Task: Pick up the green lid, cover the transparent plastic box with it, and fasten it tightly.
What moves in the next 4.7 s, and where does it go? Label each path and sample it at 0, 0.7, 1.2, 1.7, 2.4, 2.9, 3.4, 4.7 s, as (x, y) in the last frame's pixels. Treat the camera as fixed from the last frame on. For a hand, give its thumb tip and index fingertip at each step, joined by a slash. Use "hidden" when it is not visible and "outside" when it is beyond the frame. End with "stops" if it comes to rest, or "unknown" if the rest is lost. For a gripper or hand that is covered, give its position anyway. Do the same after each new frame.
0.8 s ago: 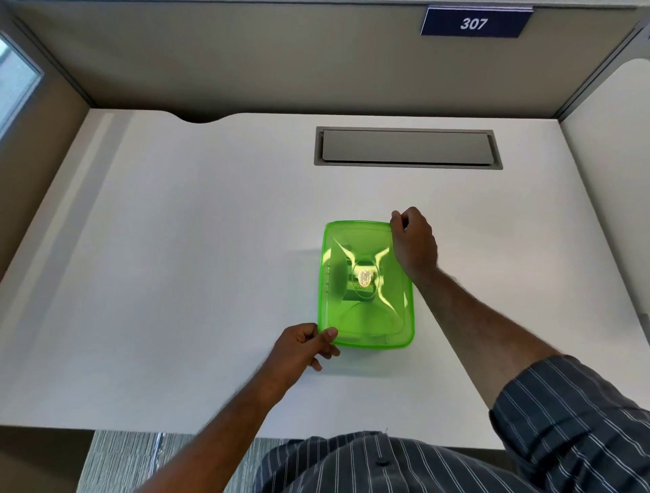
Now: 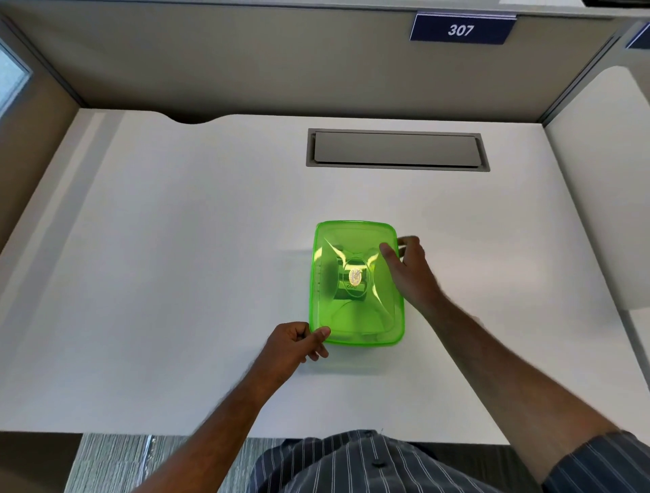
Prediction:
transparent plastic box with green lid: (356, 284) (363, 279) (352, 286) (348, 311) (357, 321) stops
left hand: (327, 329)/(316, 350) (340, 320)/(311, 343) (368, 265)/(363, 257) (374, 269)/(361, 262) (396, 272)/(386, 272) (399, 271)/(386, 270) (401, 271)/(387, 271) (296, 291)/(290, 306)
right hand: (383, 248)/(394, 250) (401, 289)/(416, 308) (393, 285)/(406, 296) (389, 257)/(406, 279) (404, 252)/(405, 274) (406, 255)/(411, 274) (405, 255)/(409, 275) (415, 289)/(426, 310)

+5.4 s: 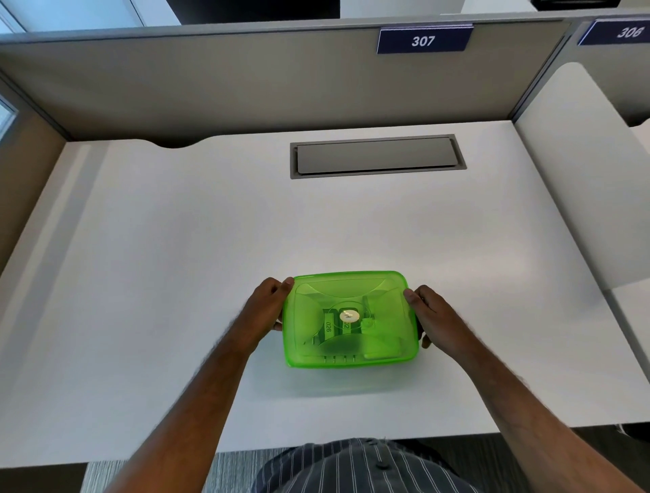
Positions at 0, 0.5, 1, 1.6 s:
transparent plastic box with green lid: (350, 319) (350, 321) (346, 277) (334, 211)
left hand: (288, 280)/(287, 300) (290, 322)/(284, 332) (287, 271)/(281, 278) (283, 210)/(277, 216)
right hand: (405, 295)/(414, 312) (403, 313)/(413, 319) (397, 269)/(407, 276) (382, 208)/(388, 209)

